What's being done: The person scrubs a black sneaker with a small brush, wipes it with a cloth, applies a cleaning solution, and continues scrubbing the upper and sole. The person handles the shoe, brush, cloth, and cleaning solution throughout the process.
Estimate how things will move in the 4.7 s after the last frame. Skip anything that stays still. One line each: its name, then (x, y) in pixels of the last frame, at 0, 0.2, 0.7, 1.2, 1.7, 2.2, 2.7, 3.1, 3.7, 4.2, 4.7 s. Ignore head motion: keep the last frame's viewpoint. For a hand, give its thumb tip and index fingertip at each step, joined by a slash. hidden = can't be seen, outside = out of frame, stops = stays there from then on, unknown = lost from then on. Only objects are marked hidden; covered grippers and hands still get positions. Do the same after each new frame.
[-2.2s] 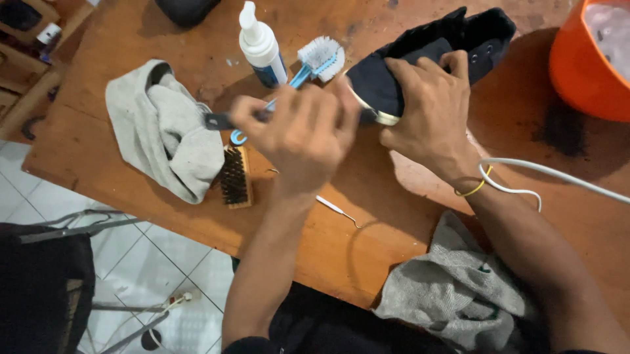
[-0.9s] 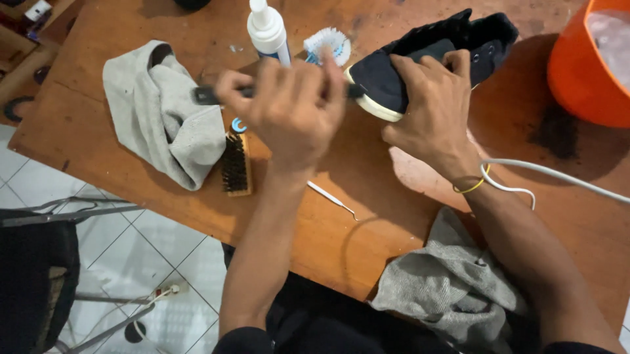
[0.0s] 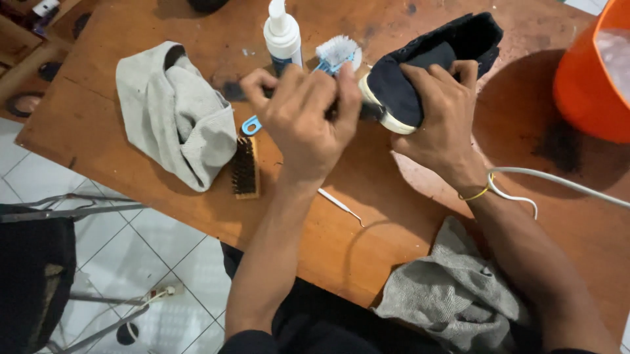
small black brush: (300, 100) (308, 106) (302, 103) (299, 106) (307, 105) (280, 98) (301, 123) (294, 120) (317, 127) (324, 126) (300, 110)
left hand: (340, 60)/(334, 100) (351, 70)/(344, 106) (347, 65)/(338, 99) (347, 67)/(337, 102) (364, 74)/(351, 97) (317, 56)/(314, 104) (348, 87)/(341, 122) (347, 100)/(341, 130) (367, 104)/(353, 129) (375, 105)/(357, 131) (352, 97)/(340, 119)
right hand: (398, 124)/(400, 71) (392, 123)/(396, 72) (397, 125)/(397, 74) (393, 128)/(390, 78) (393, 125)/(389, 80) (401, 129)/(393, 76) (394, 127)/(397, 70) stops

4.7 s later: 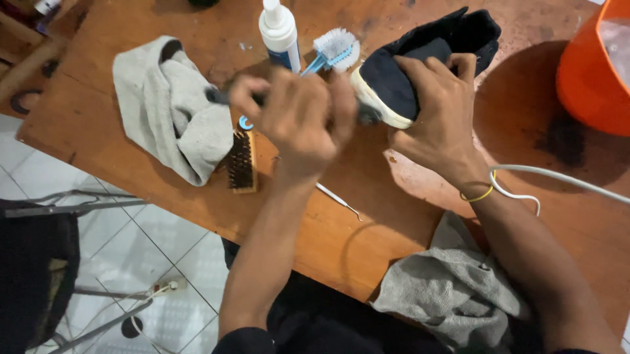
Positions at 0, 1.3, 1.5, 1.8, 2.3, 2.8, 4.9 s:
black sneaker with cream sole: (425, 61) (431, 59) (433, 57) (428, 60) (423, 71) (455, 101) (451, 116)
small black brush: (293, 104) (285, 108) (296, 114) (280, 93) (301, 98) (378, 135) (353, 82)
left hand: (345, 92)/(334, 114) (356, 76)/(340, 114) (368, 81)/(349, 113) (332, 57)/(328, 94) (316, 58)/(318, 90) (437, 114)/(415, 142) (397, 57)/(386, 84)
right hand: (398, 126)/(394, 65) (400, 117)/(396, 64) (386, 109)/(398, 63) (399, 121)/(394, 61) (399, 116)/(410, 71) (429, 142)/(457, 129) (467, 146)/(433, 142)

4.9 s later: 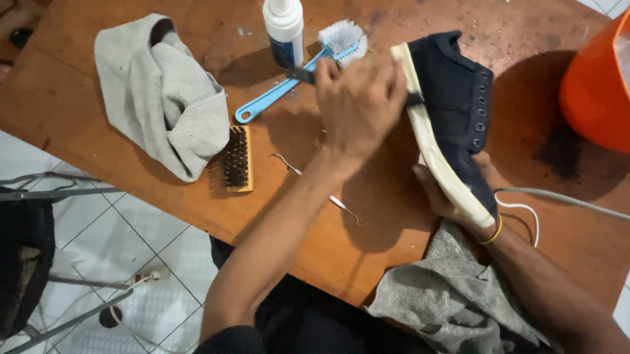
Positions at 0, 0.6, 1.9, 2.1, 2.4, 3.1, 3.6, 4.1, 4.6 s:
black sneaker with cream sole: (451, 123) (447, 130) (446, 104) (452, 104) (455, 103) (522, 143) (523, 120) (498, 103) (479, 129)
small black brush: (356, 87) (356, 109) (321, 116) stops
darker grey cloth: (451, 293) (451, 293) (451, 293) (451, 293) (493, 320) (407, 232) (404, 237) (403, 232) (409, 221)
left hand: (407, 65)/(392, 92) (395, 73)/(383, 105) (413, 157)/(392, 146) (439, 311)/(437, 249) (487, 339)/(429, 313) (446, 146)/(430, 126) (420, 150)/(423, 141) (415, 134)/(408, 115) (438, 120)/(447, 90)
right hand: (466, 155)/(431, 149) (419, 166)/(420, 162) (433, 158)/(454, 131) (426, 151)/(463, 133) (439, 156)/(464, 126) (487, 192)/(521, 175) (490, 162)/(525, 120) (469, 145)/(510, 108) (449, 159)/(466, 156)

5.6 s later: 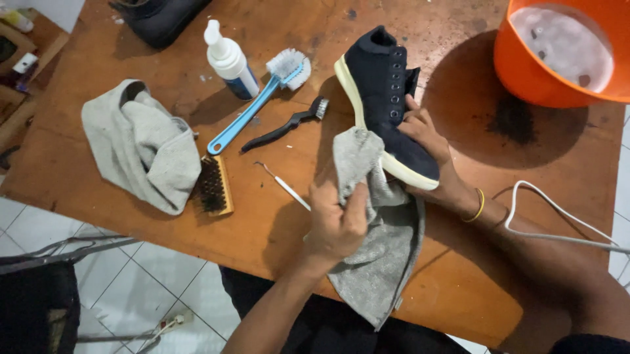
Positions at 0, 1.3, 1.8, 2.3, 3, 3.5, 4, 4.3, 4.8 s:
black sneaker with cream sole: (384, 106) (380, 104) (378, 106) (354, 110) (334, 106) (350, 109) (352, 102) (361, 113) (359, 87)
darker grey cloth: (376, 231) (331, 232) (333, 212) (332, 231) (312, 227) (327, 221) (310, 212) (316, 210) (338, 227)
left hand: (363, 172)/(367, 134) (288, 158)/(289, 156) (338, 92)/(345, 87) (297, 162)/(299, 119) (259, 159)/(250, 121) (306, 164)/(307, 142) (267, 129)/(270, 108) (279, 115)/(281, 100) (367, 129)/(362, 132)
right hand: (392, 182)/(391, 133) (362, 143)/(392, 116) (364, 154)/(383, 119) (345, 163)/(342, 110) (324, 149)/(307, 99) (326, 144)/(313, 111) (329, 138)/(311, 89) (335, 106)/(318, 85) (361, 67)/(365, 47)

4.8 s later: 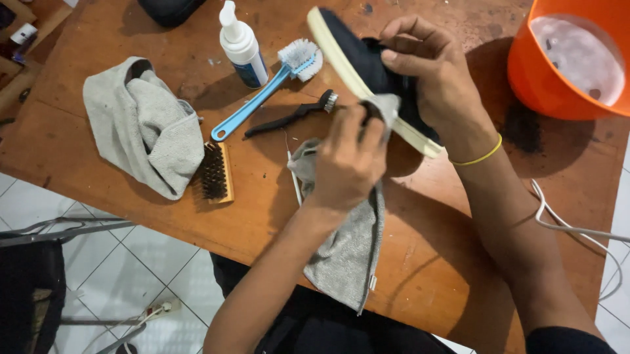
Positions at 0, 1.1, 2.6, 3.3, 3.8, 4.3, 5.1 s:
black sneaker with cream sole: (376, 81) (417, 57) (430, 126) (385, 118) (381, 119) (413, 137) (481, 115)
darker grey cloth: (345, 221) (344, 223) (341, 236) (341, 236) (341, 236) (341, 236) (373, 231)
left hand: (381, 124)/(375, 127) (424, 192)/(415, 179) (409, 201)/(398, 115) (364, 126)/(361, 93) (360, 125)/(372, 107) (409, 166)/(382, 115) (397, 173)/(404, 148)
right hand: (380, 61)/(387, 40) outside (395, 206)/(426, 155) (395, 241)/(426, 153) (447, 178)/(424, 128) (438, 180)/(413, 171) (499, 142)/(448, 129)

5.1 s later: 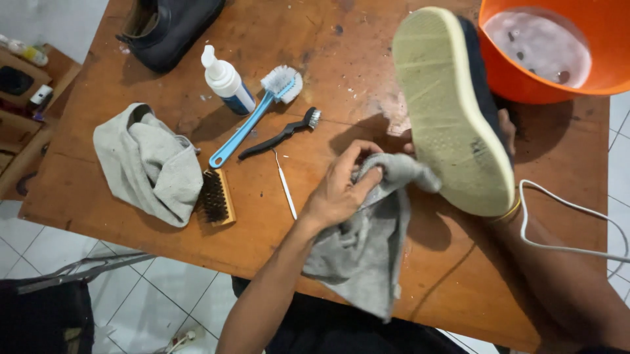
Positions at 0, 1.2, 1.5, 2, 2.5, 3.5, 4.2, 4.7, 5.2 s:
black sneaker with cream sole: (455, 113) (425, 95) (352, 104) (399, 104) (386, 109) (398, 117) (400, 112) (393, 129) (390, 132)
darker grey cloth: (366, 234) (443, 247) (490, 290) (470, 273) stops
white foam cleaner pump bottle: (227, 84) (227, 84) (227, 84) (227, 84) (236, 79) (237, 79) (251, 79) (274, 96) (312, 112)
left hand: (380, 176)/(385, 152) (447, 271)/(438, 246) (504, 322)/(504, 270) (262, 79)/(189, 53) (257, 91)/(208, 56) (254, 84)/(213, 60) (275, 89)/(233, 63) (291, 117)/(250, 74) (330, 120)/(314, 74)
right hand: (474, 136)/(428, 130) (444, 120)/(400, 115) (357, 108)/(332, 112) (403, 136)/(387, 122) (402, 132)/(398, 123) (407, 132)/(400, 106) (407, 132)/(401, 112) (400, 149)/(400, 125) (393, 151)/(393, 126)

